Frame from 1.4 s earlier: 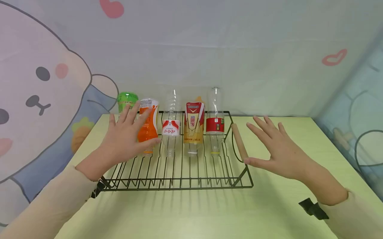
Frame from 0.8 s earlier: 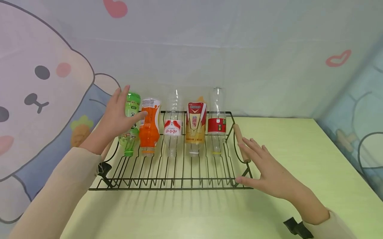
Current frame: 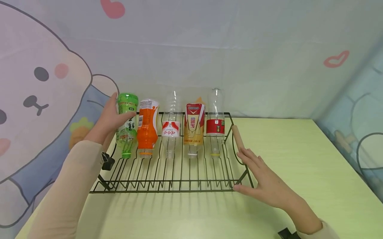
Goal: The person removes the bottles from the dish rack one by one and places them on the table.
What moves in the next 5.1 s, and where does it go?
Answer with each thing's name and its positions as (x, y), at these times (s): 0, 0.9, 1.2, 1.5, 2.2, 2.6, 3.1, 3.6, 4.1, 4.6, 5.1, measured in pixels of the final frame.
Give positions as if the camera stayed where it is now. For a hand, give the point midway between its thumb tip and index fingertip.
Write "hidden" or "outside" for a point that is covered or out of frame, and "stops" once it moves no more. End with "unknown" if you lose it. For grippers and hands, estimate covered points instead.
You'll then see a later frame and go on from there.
green tea bottle: (127, 125) (127, 125) (127, 125) (127, 125) (127, 124) (127, 124) (127, 124) (127, 121) (127, 120) (126, 118) (130, 113)
left hand: (128, 102) (129, 111) (131, 115) (134, 121) (133, 122) (133, 122) (132, 121) (133, 119) (133, 118) (133, 116) (137, 111)

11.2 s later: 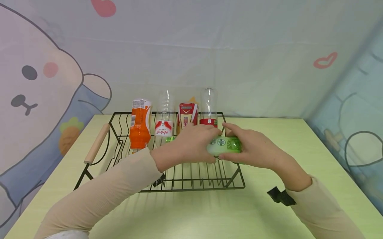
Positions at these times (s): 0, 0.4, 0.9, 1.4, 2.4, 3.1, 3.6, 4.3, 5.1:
green tea bottle: (214, 145) (213, 144) (214, 143) (217, 141) (230, 128) (256, 112) (269, 102) (272, 96) (263, 103)
left hand: (215, 147) (214, 145) (214, 143) (212, 139) (204, 122) (191, 113) (178, 110) (156, 104) (146, 107)
right hand: (218, 140) (218, 141) (220, 142) (223, 141) (239, 135) (258, 120) (268, 112) (264, 107) (256, 111)

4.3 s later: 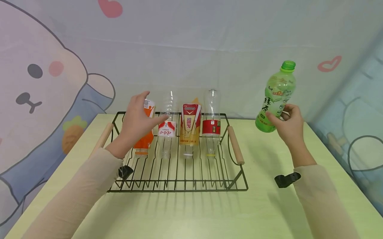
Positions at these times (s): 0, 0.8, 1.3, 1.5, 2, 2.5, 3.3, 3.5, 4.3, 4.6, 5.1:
green tea bottle: (276, 98) (267, 105) (260, 107) (257, 109) (252, 114) (250, 116) (247, 119) stops
left hand: (159, 104) (150, 107) (146, 111) (146, 113) (144, 117) (146, 122) stops
right hand: (268, 109) (260, 113) (254, 115) (251, 117) (247, 120) unknown

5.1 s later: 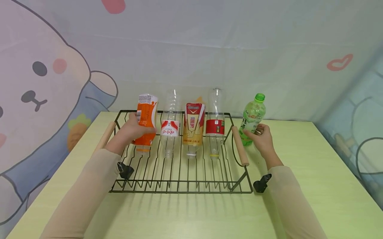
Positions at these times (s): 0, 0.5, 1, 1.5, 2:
orange bottle: (145, 123) (146, 119) (152, 114) (158, 112) (172, 116)
left hand: (148, 121) (149, 118) (153, 113) (160, 111) (173, 116)
right hand: (247, 126) (254, 124) (264, 121) (268, 116) (266, 113)

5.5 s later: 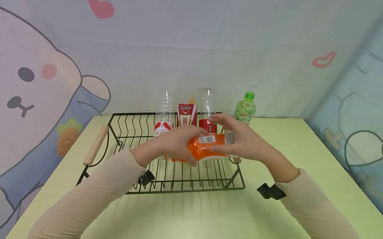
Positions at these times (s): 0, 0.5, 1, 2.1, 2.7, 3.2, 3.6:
orange bottle: (202, 147) (201, 148) (203, 147) (203, 145) (205, 140) (215, 132) (227, 126)
left hand: (201, 148) (202, 148) (202, 149) (203, 147) (203, 141) (198, 124) (193, 120)
right hand: (208, 132) (204, 139) (205, 143) (208, 146) (213, 142) (223, 137) (233, 131)

